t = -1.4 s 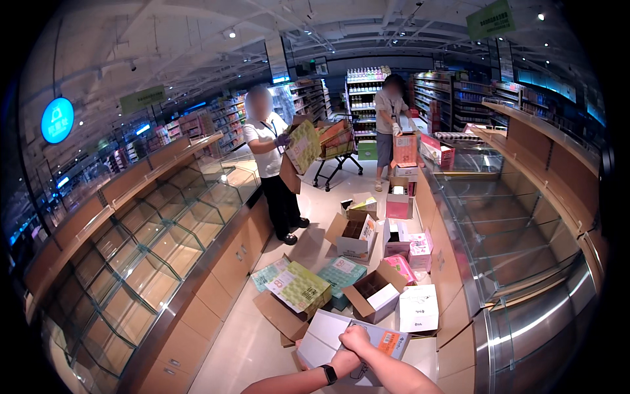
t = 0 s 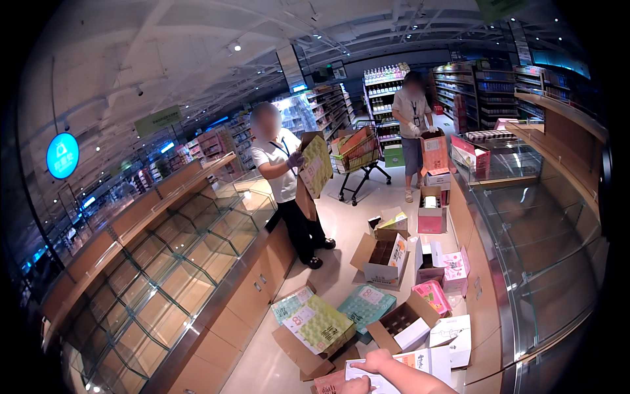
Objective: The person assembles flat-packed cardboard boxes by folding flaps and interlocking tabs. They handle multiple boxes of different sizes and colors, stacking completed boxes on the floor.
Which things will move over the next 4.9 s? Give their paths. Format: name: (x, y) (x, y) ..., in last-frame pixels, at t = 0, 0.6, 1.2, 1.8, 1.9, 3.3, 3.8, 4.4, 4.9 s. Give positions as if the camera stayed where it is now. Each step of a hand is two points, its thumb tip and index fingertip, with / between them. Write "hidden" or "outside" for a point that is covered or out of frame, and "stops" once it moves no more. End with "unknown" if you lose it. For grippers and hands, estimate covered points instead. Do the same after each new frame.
white printed cardboard box: (399, 374) (401, 367) (388, 375) (388, 381) (388, 382) (311, 381) (325, 357) (367, 353) (355, 355)
left hand: (372, 387)/(363, 387) (385, 378)/(376, 380) (369, 379)/(359, 378) (381, 385)/(368, 386) (379, 386)/(368, 388) (335, 336)/(336, 345) (298, 361)/(298, 376) (360, 374)/(345, 368) (362, 376)/(356, 386)
right hand: (351, 368)/(370, 364) (356, 359)/(373, 357) (348, 357)/(367, 355) (345, 364)/(364, 363) (345, 365)/(363, 363) (336, 334)/(339, 339) (327, 363)/(341, 369) (350, 353)/(359, 359) (357, 360)/(368, 366)

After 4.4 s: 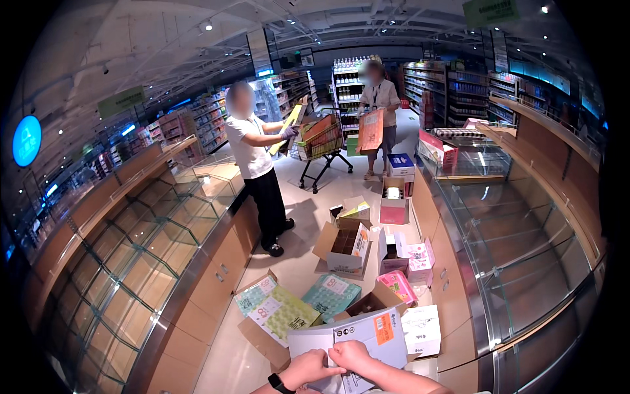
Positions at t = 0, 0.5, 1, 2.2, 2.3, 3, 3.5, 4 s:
white printed cardboard box: (346, 350) (335, 352) (309, 354) (335, 354) (335, 351) (330, 357) (362, 345) (359, 339)
strip of clear packing tape: hidden hidden hidden hidden hidden (347, 373) outside (310, 369)
left hand: (344, 373)/(326, 365) (345, 373)/(340, 384) (308, 386)/(308, 393) (341, 368)/(323, 363) (341, 366)/(323, 364) (358, 385)/(352, 393) outside (308, 352)/(294, 334)
right hand: (329, 350)/(338, 355) (337, 357)/(348, 363) (357, 352)/(362, 361) (347, 342)/(357, 348) (345, 340)/(356, 346) (366, 320)/(379, 326) (399, 301)/(411, 305) (392, 299)/(401, 304)

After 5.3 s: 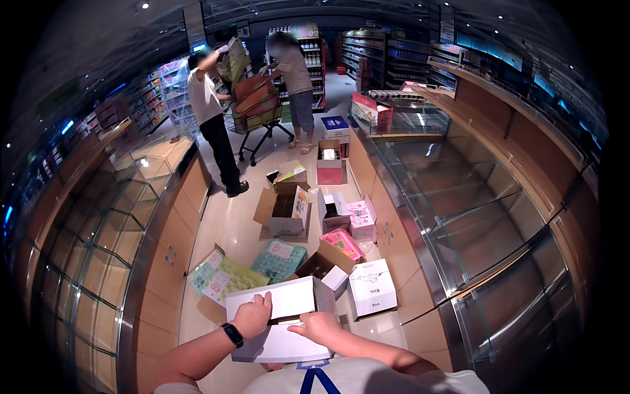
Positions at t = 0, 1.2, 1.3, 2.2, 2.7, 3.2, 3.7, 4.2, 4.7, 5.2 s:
white printed cardboard box: (279, 320) (281, 318) (281, 313) (315, 315) (331, 313) (312, 317) (308, 316) (316, 325) (314, 319) (259, 294)
left hand: (264, 310)/(265, 299) (270, 330)/(269, 320) (272, 331)/(268, 320) (321, 339)/(304, 338) (316, 368)/(319, 363) (298, 372)/(298, 370) (281, 359)/(276, 359) (280, 331)/(272, 330) (253, 344)/(257, 339) (217, 347)/(218, 338)
right hand: (290, 329)/(307, 325) (273, 344)/(280, 329) (272, 340)/(279, 325) (283, 289)/(280, 286) (298, 295)/(303, 295) (292, 313)/(292, 294) (299, 333)/(314, 327) (281, 347)/(299, 343) (325, 274)/(341, 279) (308, 276)/(318, 262)

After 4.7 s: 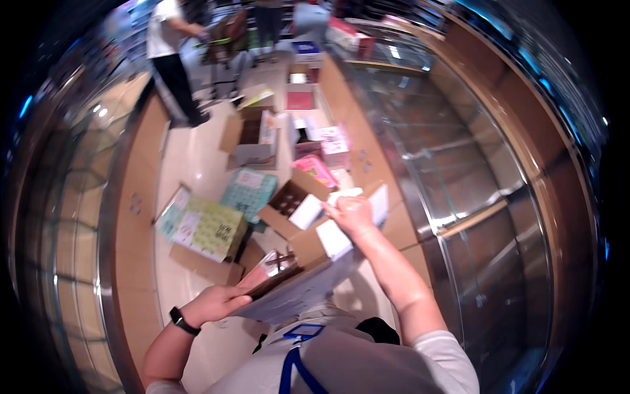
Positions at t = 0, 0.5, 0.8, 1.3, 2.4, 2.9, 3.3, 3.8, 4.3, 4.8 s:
white printed cardboard box: (310, 261) (243, 239) (307, 165) (469, 199) stops
white cardboard box with brown flaps: (295, 204) (295, 204) (295, 204) (295, 204) (295, 204) (295, 204) (295, 204) (290, 204) (269, 205) (227, 253)
brown cardboard divider: (280, 263) (280, 263) (280, 263) (280, 263) (289, 258) (345, 220) (474, 220) (471, 216) (467, 209) (467, 209)
brown cardboard divider: (288, 199) (288, 199) (288, 199) (288, 199) (288, 199) (288, 199) (288, 199) (288, 199) (277, 231) (276, 235)
left hand: (248, 306)/(249, 297) (206, 316)/(204, 305) (225, 251)/(235, 236) (413, 186)/(426, 181) (283, 268)/(278, 263) (313, 244)/(303, 224) (308, 250)/(301, 245) (285, 235)/(282, 237) (274, 254)/(274, 254) (257, 309)/(255, 307)
right hand: (319, 206)/(339, 211) (301, 210)/(310, 192) (328, 186)/(323, 174) (453, 242)/(450, 238) (325, 261)/(326, 259) (371, 224)/(370, 222) (498, 208)/(503, 207) (360, 237)/(358, 233) (289, 214)/(290, 207) (234, 254)/(229, 238)

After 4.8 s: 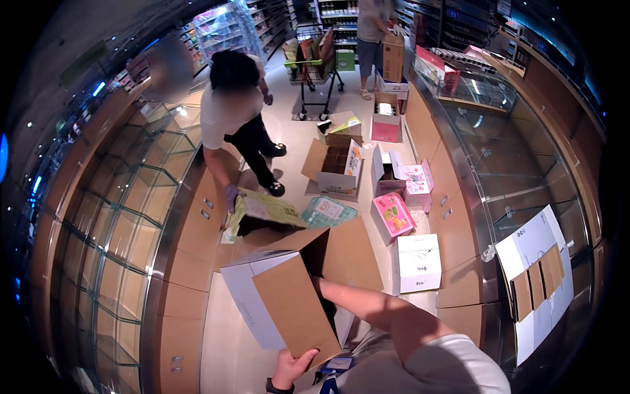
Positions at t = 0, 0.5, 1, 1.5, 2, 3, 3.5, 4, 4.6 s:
white cardboard box with brown flaps: (300, 291) (285, 315) (351, 313) (364, 304) (314, 309) (408, 262) (404, 266) (420, 264) (423, 266)
brown cardboard divider: (347, 271) (345, 275) (343, 280) (347, 274) (366, 235) (530, 263) (525, 266) (536, 271) (554, 257)
left hand: (315, 351)/(314, 348) (298, 376)/(296, 371) (323, 371)/(322, 367) (322, 356)/(320, 353) (297, 336)/(294, 328) (372, 307)/(370, 296) (392, 300)/(389, 296) (400, 298)/(396, 295) (397, 299)/(393, 299)
right hand: (305, 288)/(303, 271) (292, 332)/(280, 299) (336, 303)/(347, 282) (338, 302)/(344, 301) (391, 290)/(392, 282) (555, 272)/(562, 265) (562, 278)/(557, 282) (562, 289)/(559, 288) (553, 244)/(563, 235)

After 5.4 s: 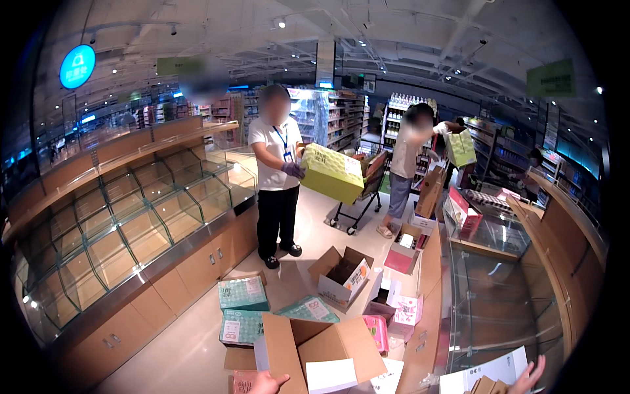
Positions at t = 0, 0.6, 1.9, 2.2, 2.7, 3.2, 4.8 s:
white cardboard box with brown flaps: (320, 357) (261, 370) (253, 382) (267, 381) (253, 381) (252, 378) (278, 384)
left hand: (289, 375)/(286, 378) (229, 369)/(232, 368) (239, 381)/(237, 374) (253, 391)/(250, 385) (244, 385)/(243, 383) (246, 382)/(244, 382) (255, 386)/(249, 376)
right hand: (519, 362)/(532, 351) outside/(248, 379) (288, 389)/(290, 387) (304, 382)/(311, 378) (237, 369)/(242, 372) (239, 371)/(244, 372) (301, 393)/(313, 390)

